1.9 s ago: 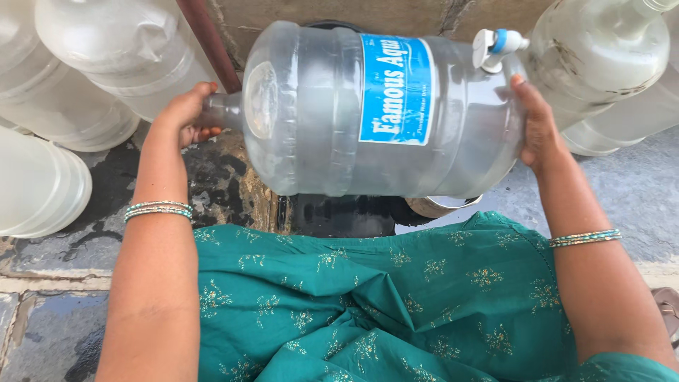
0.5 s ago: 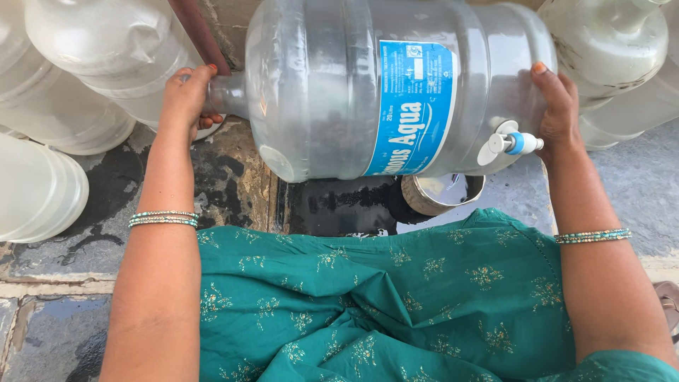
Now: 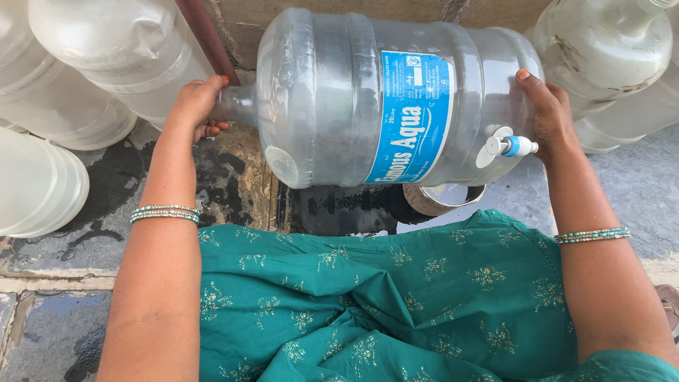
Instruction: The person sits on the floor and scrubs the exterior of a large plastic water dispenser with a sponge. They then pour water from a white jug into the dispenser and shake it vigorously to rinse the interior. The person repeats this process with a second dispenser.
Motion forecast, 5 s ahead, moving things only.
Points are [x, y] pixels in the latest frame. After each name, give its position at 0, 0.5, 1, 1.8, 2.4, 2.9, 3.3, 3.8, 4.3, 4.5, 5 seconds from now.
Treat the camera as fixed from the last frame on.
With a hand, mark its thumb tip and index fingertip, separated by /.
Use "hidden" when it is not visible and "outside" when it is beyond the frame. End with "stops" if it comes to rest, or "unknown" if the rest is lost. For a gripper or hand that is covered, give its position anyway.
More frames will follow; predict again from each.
clear water dispenser bottle with blue label and tap: [393, 100] [396, 92] [377, 99] [385, 101] [383, 97] [382, 111] [382, 79] [372, 88] [369, 112] [369, 108] [373, 100]
left hand: [222, 80]/[220, 93] [219, 81]/[220, 93] [199, 84]/[204, 101] [208, 66]/[221, 80] [205, 74]/[213, 83] [218, 88]/[225, 100] [209, 90]/[222, 101] [196, 80]/[206, 92] [201, 92]/[206, 107] [197, 87]/[202, 100] [189, 72]/[194, 81]
right hand: [527, 75]/[516, 85] [531, 71]/[528, 67] [515, 81]/[516, 72] [523, 75]/[513, 85] [523, 72]/[510, 82] [510, 73]/[516, 90] [597, 38]/[545, 20] [540, 74]/[516, 51] [500, 71]/[490, 84] [498, 74]/[489, 84] [515, 67]/[506, 70]

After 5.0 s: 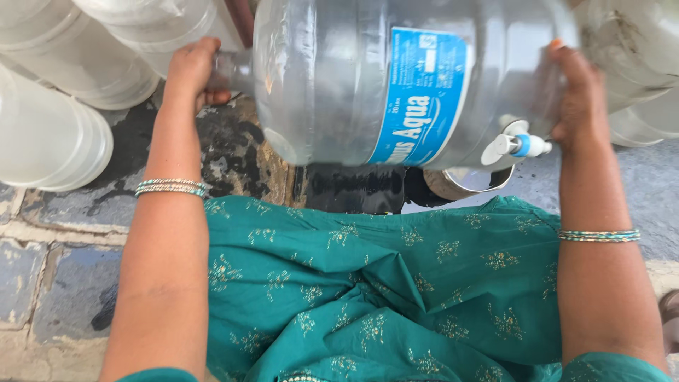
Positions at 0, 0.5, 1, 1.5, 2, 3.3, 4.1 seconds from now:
clear water dispenser bottle with blue label and tap: [403, 76] [402, 83] [407, 84] [417, 52] [386, 89] [414, 67] [407, 69]
left hand: [213, 37]/[217, 48] [220, 44]/[221, 56] [227, 43]/[228, 61] [176, 9]/[187, 6] [212, 54]/[220, 75] [212, 35]/[221, 56] [216, 42]/[223, 63]
right hand: [565, 46]/[553, 50] [556, 54]/[541, 58] [561, 59]/[549, 64] [657, 53]/[618, 24] [531, 62]/[533, 53] [567, 55]/[596, 39] [550, 55]/[584, 52]

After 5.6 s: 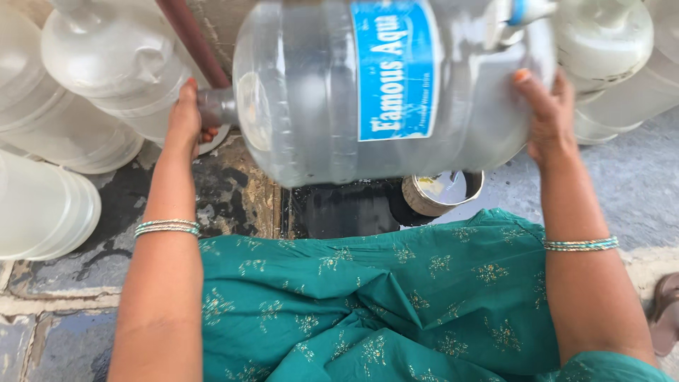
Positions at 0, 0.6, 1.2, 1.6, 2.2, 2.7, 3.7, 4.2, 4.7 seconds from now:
clear water dispenser bottle with blue label and tap: [387, 87] [394, 72] [395, 68] [381, 122] [391, 115] [399, 113] [397, 120] [404, 114] [403, 115]
left hand: [187, 78]/[210, 100] [190, 63]/[205, 74] [160, 64]/[179, 67] [218, 102]/[222, 114] [224, 104]/[228, 120] [242, 120]/[222, 104] [237, 94]/[235, 114] [252, 140]/[234, 110] [256, 134]/[235, 112]
right hand: [526, 80]/[536, 61] [572, 54]/[551, 32] [608, 68]/[569, 36] [506, 75]/[500, 86] [513, 69]/[511, 78] [528, 72]/[521, 78] [527, 75]/[523, 80] [534, 73]/[530, 79] [533, 74]/[527, 83]

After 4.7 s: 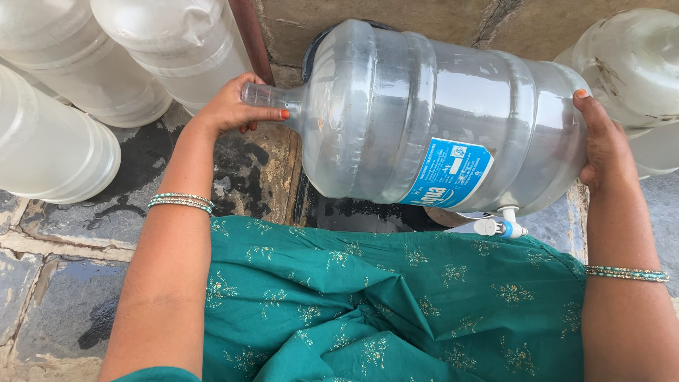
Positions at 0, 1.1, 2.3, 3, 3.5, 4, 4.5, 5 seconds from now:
clear water dispenser bottle with blue label and tap: [437, 120] [424, 115] [427, 83] [425, 86] [459, 64] [418, 122] [452, 76] [414, 108]
left hand: [285, 118]/[266, 94] [275, 72]/[249, 84] [240, 72]/[243, 84] [236, 57]/[239, 75] [197, 18]/outside [237, 62]/[244, 66] [198, 14]/[225, 37] [245, 54]/[246, 69]
right hand: [581, 96]/[571, 105] [573, 92]/[559, 106] [583, 100]/[589, 74] [581, 92]/[573, 75] outside/[654, 45] [568, 93]/[556, 97] outside/[669, 47] [578, 83]/[558, 82]

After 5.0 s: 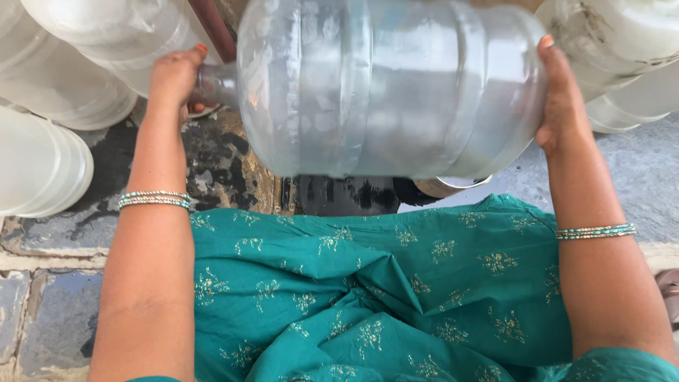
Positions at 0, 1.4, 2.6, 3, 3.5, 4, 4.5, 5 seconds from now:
clear water dispenser bottle with blue label and tap: [384, 87] [380, 94] [255, 119] [274, 118] [270, 119] [249, 122] [234, 124] [232, 139]
left hand: [202, 48]/[206, 63] [181, 33]/[184, 38] [147, 57]/[134, 47] [166, 56]/[157, 49] [163, 55]/[142, 42] [211, 42]/[174, 30] [215, 44]/[193, 33] [226, 80]/[217, 58]
right hand: [547, 44]/[529, 44] [536, 51]/[529, 58] [444, 138]/[442, 143] [393, 113]/[385, 118] [449, 133]/[437, 133] [369, 78]/[354, 85] [357, 141]/[355, 132] [337, 154]/[340, 141]

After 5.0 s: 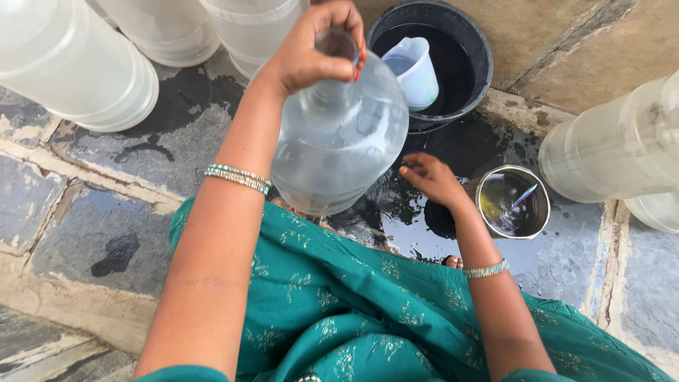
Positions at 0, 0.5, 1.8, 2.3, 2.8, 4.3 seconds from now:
clear water dispenser bottle with blue label and tap: [333, 129] [335, 124] [337, 136] [340, 137] [351, 138] [378, 56]
white plastic jug: [412, 74] [402, 62] [442, 30] [448, 32] [492, 73] hidden
left hand: [352, 71]/[353, 47] [365, 92]/[365, 68] [382, 103]/[379, 52] [383, 105]/[379, 57] [376, 122]/[364, 79] [168, 4]/[166, 34]
right hand: [403, 169]/[408, 156] [413, 86]/[408, 76] [459, 63]/[470, 37] [465, 72]/[478, 48] [486, 82]/[504, 70] [522, 25]/outside

